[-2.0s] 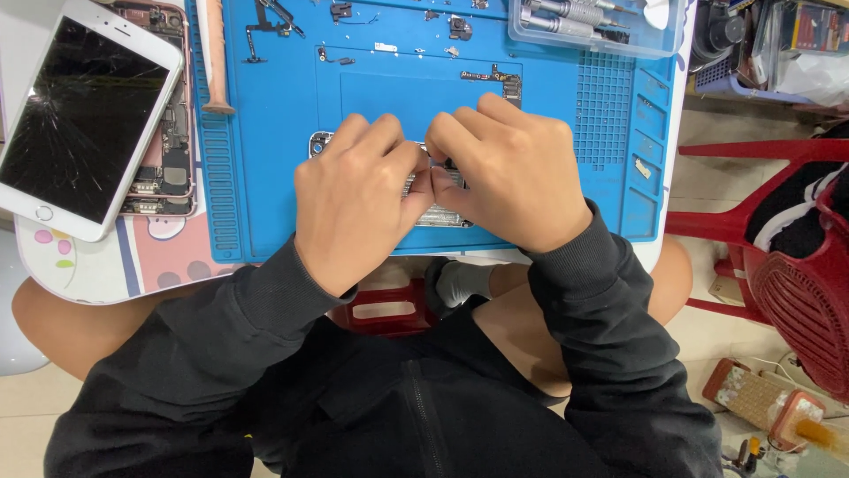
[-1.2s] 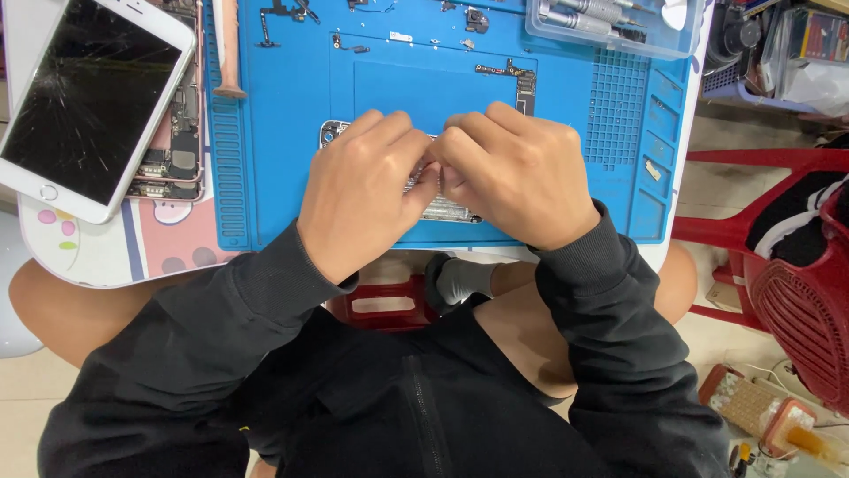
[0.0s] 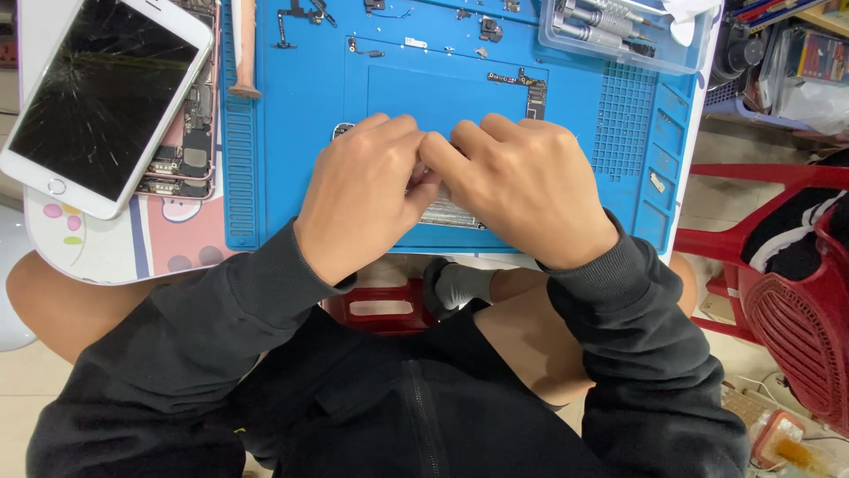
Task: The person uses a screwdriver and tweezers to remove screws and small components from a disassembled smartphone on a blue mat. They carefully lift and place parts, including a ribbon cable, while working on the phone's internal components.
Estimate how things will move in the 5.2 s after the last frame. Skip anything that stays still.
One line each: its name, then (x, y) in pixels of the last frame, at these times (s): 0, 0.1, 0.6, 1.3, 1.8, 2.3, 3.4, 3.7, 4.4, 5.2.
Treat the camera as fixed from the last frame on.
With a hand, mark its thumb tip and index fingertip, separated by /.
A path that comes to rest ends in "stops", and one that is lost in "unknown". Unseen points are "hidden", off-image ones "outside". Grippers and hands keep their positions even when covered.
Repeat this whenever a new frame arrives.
left hand: (424, 168)/(402, 185) (429, 166)/(402, 185) (436, 165)/(411, 187) (436, 160)/(429, 177) (443, 164)/(428, 179) (433, 164)/(414, 181) (438, 162)/(431, 174) (436, 160)/(429, 177) (424, 163)/(429, 173) (419, 172)/(424, 187)
right hand: (468, 132)/(466, 168) (468, 134)/(461, 165) (479, 143)/(471, 171) (465, 157)/(468, 148) (467, 150)/(464, 152) (460, 137)/(475, 168) (474, 162)/(478, 138) (473, 172)/(475, 181) (476, 191)/(472, 199) (478, 195)/(475, 199)

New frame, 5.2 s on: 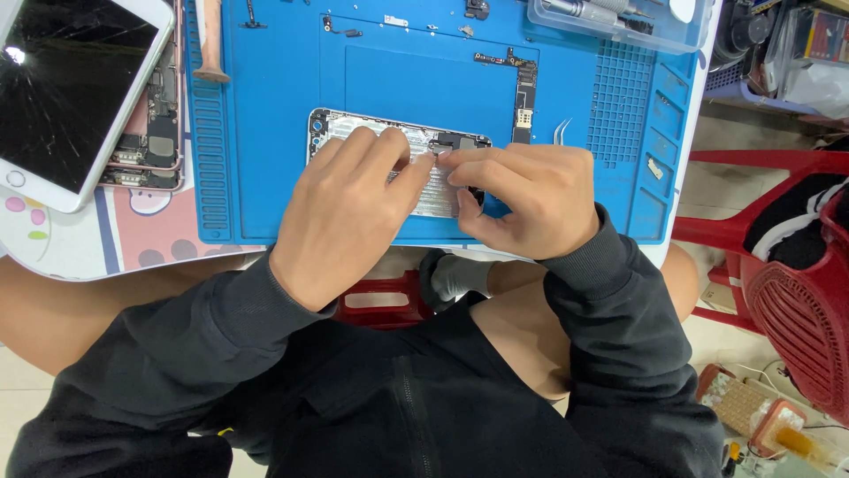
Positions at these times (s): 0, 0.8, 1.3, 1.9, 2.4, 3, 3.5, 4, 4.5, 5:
disassembled smartphone chassis: (398, 167) (399, 167) (415, 169) (414, 170) (406, 168) (408, 167) (408, 168) (387, 169) (386, 167) (400, 166)
blue-handled screwdriver: hidden hidden (711, 137) (662, 14) outside hidden hidden hidden hidden hidden
left hand: (400, 157)/(405, 173) (421, 155)/(408, 170) (443, 149)/(441, 132) (449, 148)/(448, 146) (441, 141)/(445, 140) (445, 146)/(430, 147) (441, 149)/(414, 134) (414, 166)/(391, 131) (409, 163)/(386, 134) (418, 167)/(413, 131)
right hand: (462, 181)/(459, 185) (460, 179)/(458, 183) (664, 115)/(599, 82) outside outside (568, 72)/(566, 73) (449, 141)/(450, 143) (444, 143)/(457, 145) (461, 145)/(456, 144) (507, 142)/(510, 124)

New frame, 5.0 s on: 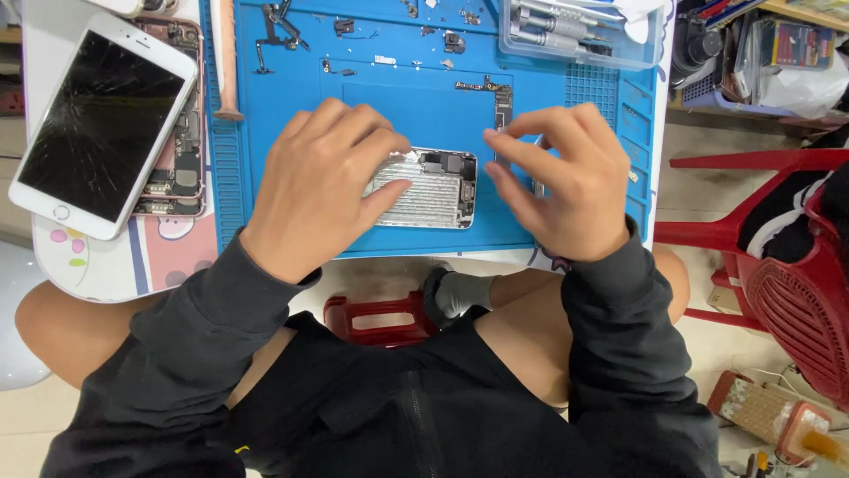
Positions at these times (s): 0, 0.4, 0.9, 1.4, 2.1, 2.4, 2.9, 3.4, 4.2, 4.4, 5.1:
disassembled smartphone chassis: (395, 186) (420, 182) (407, 161) (405, 163) (393, 164) (394, 164) (405, 173) (404, 182) (402, 180) (407, 182) (388, 155)
curved metal tweezers: (539, 187) (539, 187) (539, 187) (539, 187) (539, 187) (539, 187) (539, 187) (539, 187) (537, 167) stops
left hand: (412, 186)/(405, 154) (442, 188)/(442, 161) (404, 184)/(405, 114) (397, 204)/(407, 119) (392, 203)/(391, 123) (396, 206)/(393, 124) (404, 217)/(401, 137) (417, 219)/(408, 142) (411, 218)/(439, 143) (406, 212)/(445, 146) (403, 181)/(421, 179)
right hand: (488, 158)/(488, 142) (632, 190)/(634, 192) (692, 348)/(712, 313) (623, 326)/(666, 302) (607, 328)/(605, 305) (603, 324)/(594, 310) (682, 331)/(662, 343) (630, 191)/(626, 214) (533, 194)/(551, 213) (539, 189)/(550, 207) (534, 168)/(544, 188)

